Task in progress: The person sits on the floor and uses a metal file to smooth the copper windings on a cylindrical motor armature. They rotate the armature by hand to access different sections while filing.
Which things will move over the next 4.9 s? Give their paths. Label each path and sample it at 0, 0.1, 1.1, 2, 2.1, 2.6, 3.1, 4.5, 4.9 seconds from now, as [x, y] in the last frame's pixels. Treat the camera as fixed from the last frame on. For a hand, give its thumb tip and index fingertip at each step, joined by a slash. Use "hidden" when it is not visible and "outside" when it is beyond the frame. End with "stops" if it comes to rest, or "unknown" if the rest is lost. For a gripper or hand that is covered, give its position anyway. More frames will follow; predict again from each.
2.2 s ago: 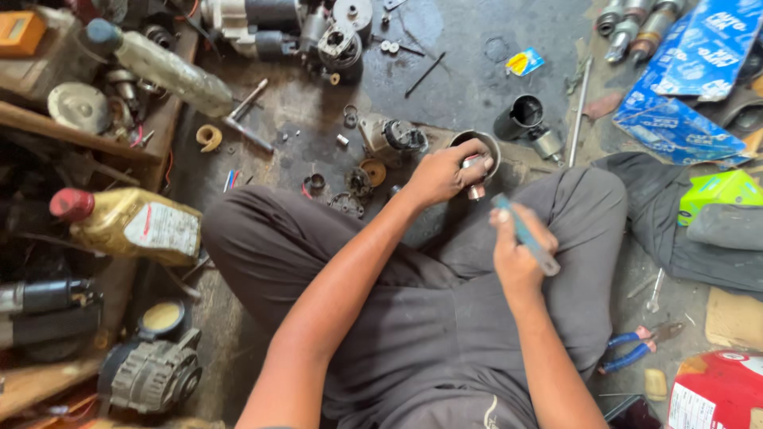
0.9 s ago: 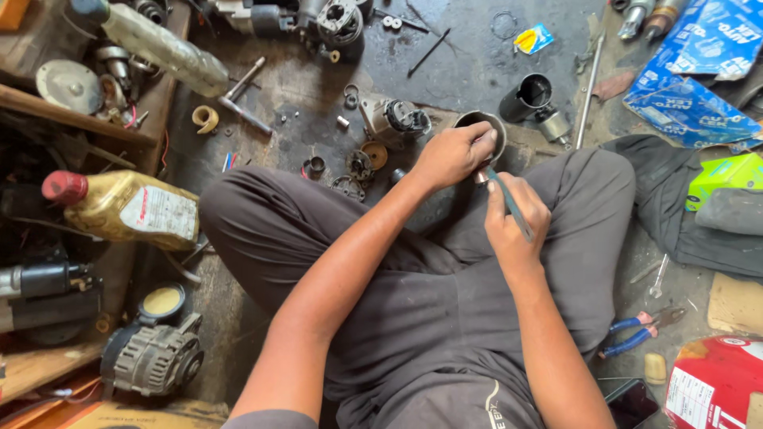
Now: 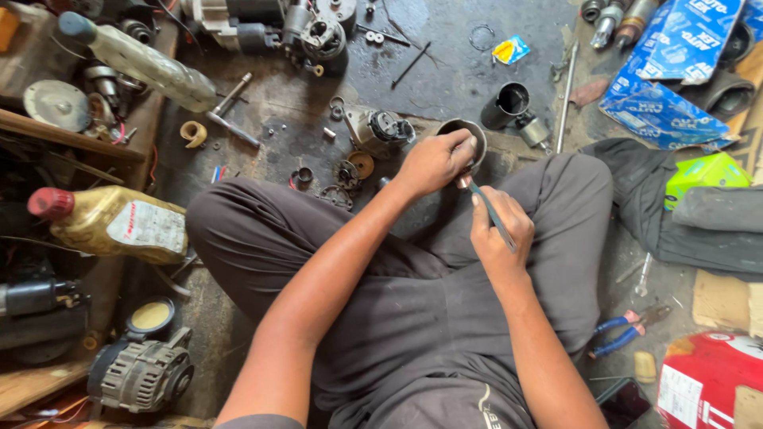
flat blue-grey metal file: [491, 213] [495, 212] [486, 211] [492, 204] [495, 208] [508, 212] [494, 211] [509, 217] [496, 211]

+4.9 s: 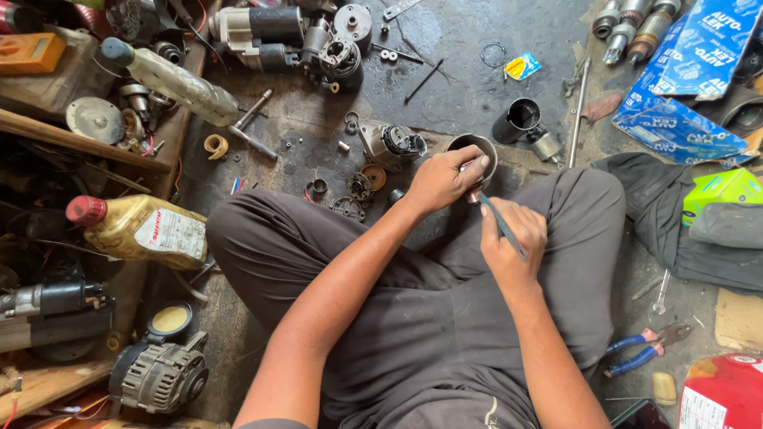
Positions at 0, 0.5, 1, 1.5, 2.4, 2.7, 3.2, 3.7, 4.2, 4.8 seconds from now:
flat blue-grey metal file: [502, 225] [502, 224] [499, 218] [502, 229] [503, 230] [515, 228] [500, 224] [507, 226] [504, 226] [520, 232]
right hand: [485, 206]/[489, 202] [486, 204]/[489, 200] [485, 207]/[488, 203] [483, 203]/[487, 198] [488, 209]/[492, 206] [491, 207]/[493, 206] [484, 208]/[487, 205] [486, 203]/[490, 199] [487, 208]/[491, 205] [498, 211]/[507, 200]

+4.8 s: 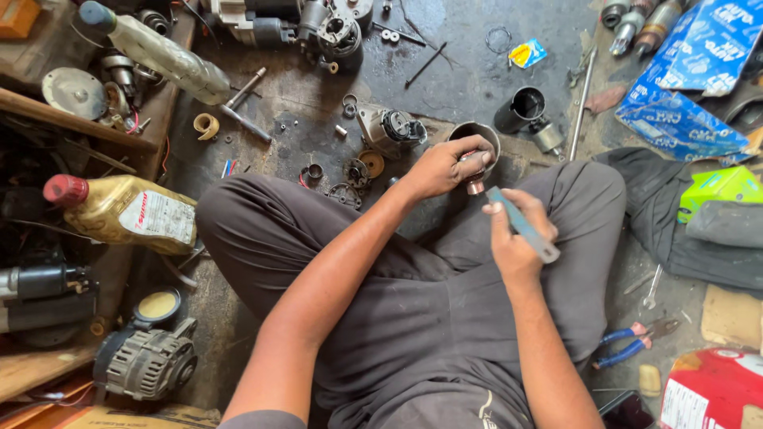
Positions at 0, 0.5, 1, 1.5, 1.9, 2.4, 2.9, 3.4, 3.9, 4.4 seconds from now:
flat blue-grey metal file: [521, 224] [500, 222] [497, 218] [513, 218] [507, 221] [514, 218] [501, 220] [500, 212] [502, 209] [500, 216]
right hand: [499, 202]/[509, 191] [483, 200]/[490, 192] [480, 197]/[484, 191] [489, 199]/[499, 190] [486, 200]/[494, 193] [488, 196]/[497, 190] [485, 197]/[490, 189] [487, 195]/[491, 188] [485, 189]/[489, 183] [482, 191]/[488, 184]

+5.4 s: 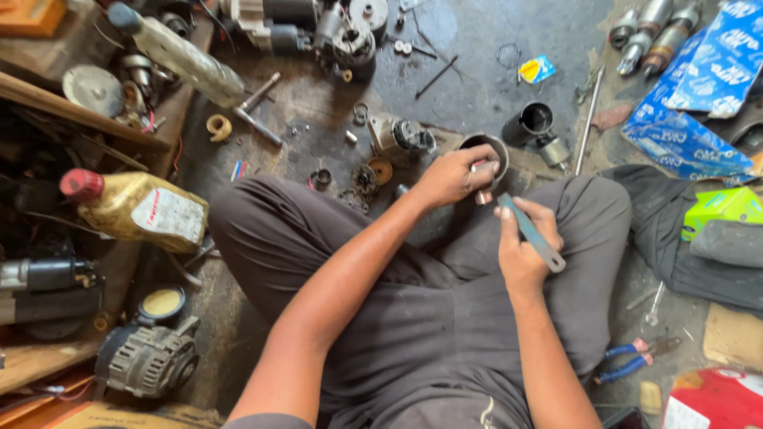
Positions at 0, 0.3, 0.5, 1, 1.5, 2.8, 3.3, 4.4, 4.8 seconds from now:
flat blue-grey metal file: [531, 232] [520, 232] [516, 231] [511, 229] [512, 226] [511, 226] [512, 225] [522, 239] [509, 228]
right hand: [503, 204]/[514, 198] [496, 207]/[506, 201] [494, 209]/[503, 203] [492, 200]/[499, 196] [492, 202]/[499, 196] [491, 205]/[500, 199] [492, 204]/[501, 198] [498, 209]/[507, 204] [492, 206]/[501, 199]

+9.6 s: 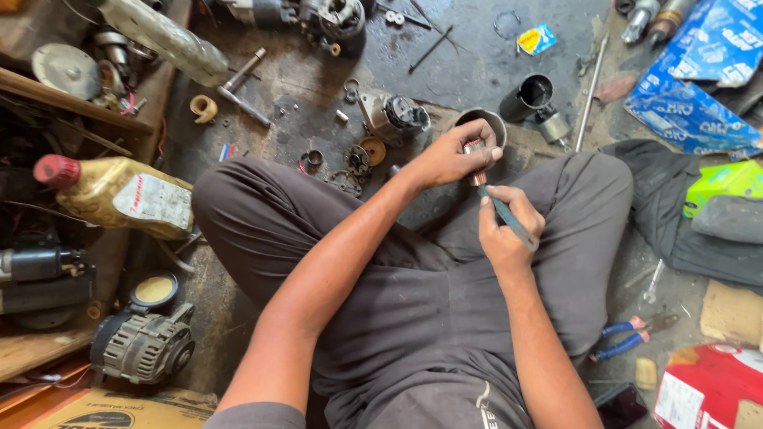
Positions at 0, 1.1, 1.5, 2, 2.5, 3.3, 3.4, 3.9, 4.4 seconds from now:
flat blue-grey metal file: [509, 218] [516, 218] [524, 214] [500, 210] [593, 195] [650, 210] [551, 203] [513, 198] [523, 200]
left hand: [500, 155]/[488, 154] [500, 162]/[501, 103] [494, 152]/[483, 103] [498, 146]/[486, 102] [492, 152]/[488, 115] [495, 144]/[495, 129] [497, 140]/[494, 134] [497, 138]/[486, 142] [495, 140]/[485, 143]
right hand: [491, 196]/[497, 191] [493, 189]/[502, 182] [495, 194]/[506, 186] [485, 190]/[492, 181] [576, 193]/[579, 185] [618, 192]/[625, 198] [541, 195]/[546, 189] [496, 184]/[501, 171] [502, 191]/[504, 177]

